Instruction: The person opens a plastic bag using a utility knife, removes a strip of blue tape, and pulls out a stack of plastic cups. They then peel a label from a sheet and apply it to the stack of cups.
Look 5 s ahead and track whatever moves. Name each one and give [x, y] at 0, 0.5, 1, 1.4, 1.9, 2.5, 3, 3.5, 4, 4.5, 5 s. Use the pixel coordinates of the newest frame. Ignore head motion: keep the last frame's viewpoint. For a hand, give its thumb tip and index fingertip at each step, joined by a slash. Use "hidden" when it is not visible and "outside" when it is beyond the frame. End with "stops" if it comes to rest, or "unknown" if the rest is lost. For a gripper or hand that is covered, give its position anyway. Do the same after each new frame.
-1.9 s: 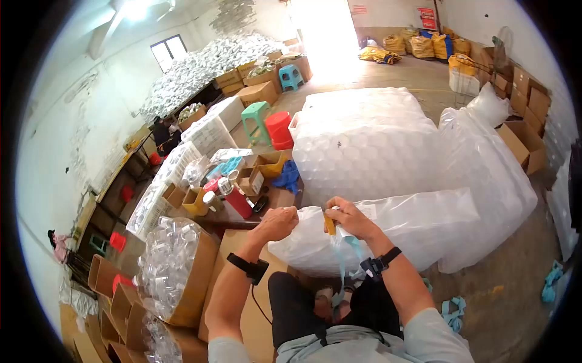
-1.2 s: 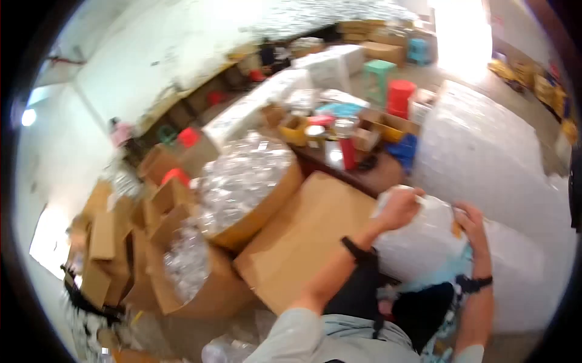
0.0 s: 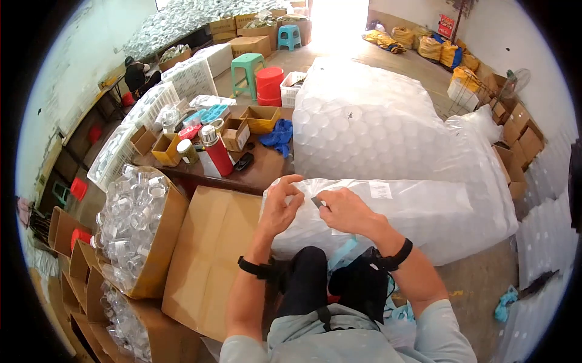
yellow utility knife: [322, 203] [324, 207] [321, 206] [320, 207] [330, 204] [329, 208] [325, 208] [322, 208] [320, 208] [320, 201] [372, 242]
light blue label strip: [344, 250] [345, 255] [342, 252] [341, 253] [346, 251] [348, 250] [344, 252] [340, 252] [337, 254] [337, 250] [376, 274]
left hand: [300, 192]/[299, 177] [302, 196]/[300, 180] [300, 196]/[298, 181] [300, 196]/[298, 181] [306, 197]/[306, 183] [306, 198]/[306, 178] [304, 198]/[305, 177] [305, 197]/[303, 173] [304, 199]/[305, 176] [291, 194]/[287, 175] [245, 188]/[231, 176]
right hand: [324, 207]/[325, 204] [325, 209]/[323, 203] [321, 209]/[322, 205] [322, 208]/[320, 204] [333, 203]/[327, 195] [331, 204]/[325, 194] [327, 209]/[321, 200] [323, 208]/[321, 203] [321, 208]/[323, 206] [323, 202]/[323, 198] [373, 238]/[369, 226]

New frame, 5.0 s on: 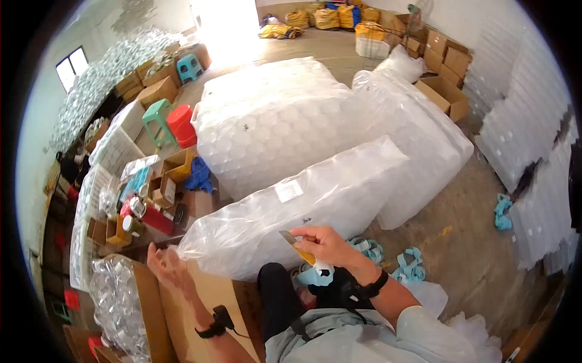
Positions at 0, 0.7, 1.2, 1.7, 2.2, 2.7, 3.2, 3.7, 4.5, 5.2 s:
yellow utility knife: [298, 247] [364, 235] [389, 214] [409, 228] [413, 187] [401, 167] [396, 165] [417, 195] [409, 247] [302, 231]
light blue label strip: [316, 275] [362, 260] [370, 258] [383, 263] [387, 233] [381, 218] [380, 219] [386, 230] [383, 266] [324, 268]
left hand: [166, 249]/[152, 243] [356, 216]/[355, 209] [375, 173]/[374, 163] [390, 165]/[388, 143] [389, 169]/[394, 143] [389, 171]/[397, 140] [388, 171]/[398, 141] [387, 169]/[399, 143] [409, 153]/[414, 124] [179, 259]/[175, 236]
right hand: [296, 243]/[289, 233] [363, 234]/[361, 226] [394, 226]/[390, 224] [413, 237]/[411, 235] [417, 195]/[418, 192] [405, 174]/[409, 174] [400, 174]/[402, 173] [420, 202]/[422, 202] [412, 251]/[413, 249] [314, 235]/[311, 233]

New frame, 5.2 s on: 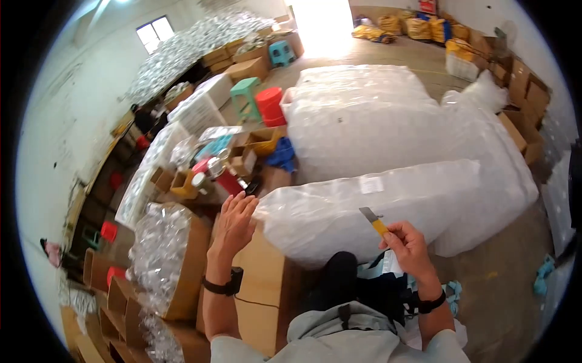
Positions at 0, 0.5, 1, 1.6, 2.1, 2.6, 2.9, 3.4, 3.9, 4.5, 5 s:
yellow utility knife: [378, 225] [319, 229] [306, 226] [297, 224] [296, 223] [292, 221] [289, 220] [330, 225] [366, 232] [351, 224] [345, 218]
light blue label strip: [387, 265] [346, 265] [338, 264] [336, 264] [336, 265] [342, 265] [348, 265] [359, 265] [370, 265] [362, 264] [361, 260]
left hand: [252, 221]/[256, 199] [264, 213]/[272, 204] [274, 212]/[275, 210] [273, 211]/[273, 210] [272, 210]/[272, 211] [274, 208]/[273, 209] [272, 206]/[270, 207] [287, 202]/[293, 189] [322, 195]/[326, 195] [320, 198]/[322, 196] [320, 199]/[321, 198]
right hand: [388, 232]/[386, 229] [332, 232]/[332, 229] [314, 229]/[317, 226] [307, 226]/[308, 224] [307, 228]/[306, 226] [305, 227]/[304, 224] [299, 227]/[300, 223] [342, 237]/[341, 229] [372, 236]/[375, 234] [358, 227]/[360, 226] [358, 225]/[359, 223]

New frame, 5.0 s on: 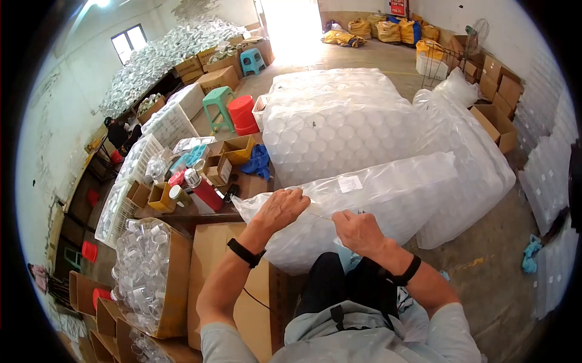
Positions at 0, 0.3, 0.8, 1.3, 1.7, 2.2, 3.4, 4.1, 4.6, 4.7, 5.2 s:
yellow utility knife: [327, 218] [325, 216] [323, 215] [322, 214] [331, 213] [371, 227] [375, 207] [370, 202] [384, 221] [388, 222] [405, 215]
light blue label strip: [347, 258] [349, 257] [348, 256] [348, 255] [351, 254] [369, 254] [376, 241] [377, 242] [381, 243] [383, 245] [398, 245]
long plastic bag of cups: [355, 211] [356, 210] [354, 209] [354, 208] [355, 207] [359, 208] [360, 207] [362, 205] stops
left hand: [300, 202]/[301, 201] [300, 201]/[301, 200] [300, 199]/[301, 199] [300, 200]/[301, 199] [302, 189]/[297, 189] [342, 190]/[353, 181] [351, 191]/[350, 190] [349, 189]/[350, 190] [359, 188]/[360, 187] [362, 188]/[363, 187] [376, 188]/[385, 177]
right hand: [341, 224]/[341, 221] [340, 223]/[339, 221] [339, 222]/[338, 220] [338, 221]/[338, 219] [343, 220]/[344, 217] [379, 230]/[383, 231] [387, 215]/[389, 212] [384, 210]/[385, 208] [394, 230]/[395, 226] [397, 232]/[398, 228] [413, 221]/[415, 221]

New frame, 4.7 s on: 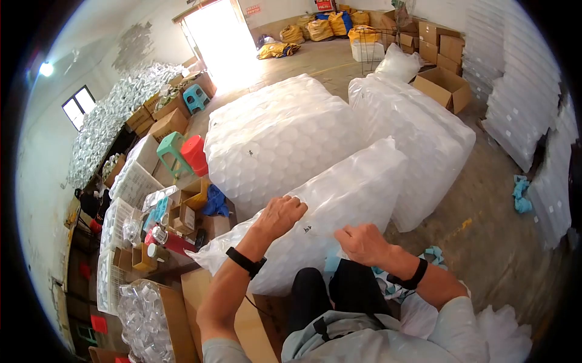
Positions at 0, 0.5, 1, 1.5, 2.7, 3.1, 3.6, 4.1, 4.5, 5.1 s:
yellow utility knife: [331, 234] [347, 222] [373, 202] [363, 193] [365, 188] [365, 186] [365, 185] [372, 190] [372, 191] [372, 185]
light blue label strip: [333, 258] [348, 254] [359, 242] [355, 233] [358, 227] [358, 226] [359, 225] [362, 226] [364, 223] [364, 221]
long plastic bag of cups: [306, 223] [308, 222] [313, 221] [312, 220] stops
left hand: [299, 207]/[300, 205] [313, 202]/[319, 188] [338, 184]/[338, 183] [338, 183]/[337, 184] [338, 178]/[339, 177] [337, 178]/[338, 175] [337, 177]/[337, 175] [343, 183]/[351, 174] [347, 181]/[349, 179] [347, 177]/[349, 177]
right hand: [344, 240]/[343, 237] [358, 225]/[359, 224] [384, 206]/[387, 206] [378, 198]/[377, 195] [379, 192]/[381, 191] [380, 190]/[381, 188] [381, 190]/[382, 188] [387, 195]/[388, 193] [388, 197]/[388, 194] [387, 190]/[387, 189]

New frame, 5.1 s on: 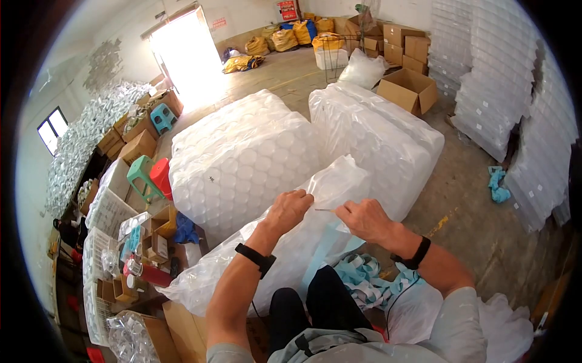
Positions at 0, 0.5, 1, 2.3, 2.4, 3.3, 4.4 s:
yellow utility knife: [330, 210] [329, 209] [332, 206] [372, 221] [374, 220] [368, 183] [365, 179]
light blue label strip: [325, 247] [325, 246] [327, 248] [347, 254] [349, 254] [360, 225] [364, 225]
left hand: [305, 202]/[307, 202] [308, 200]/[308, 200] [307, 197]/[308, 196] [347, 178]/[355, 169] [349, 177]/[355, 170] [349, 174]/[348, 175] [349, 174]/[349, 174]
right hand: [347, 214]/[347, 213] [345, 214]/[345, 213] [345, 213]/[346, 211] [380, 226]/[382, 222] [382, 225]/[385, 223] [380, 189]/[379, 186] [377, 185]/[378, 183]

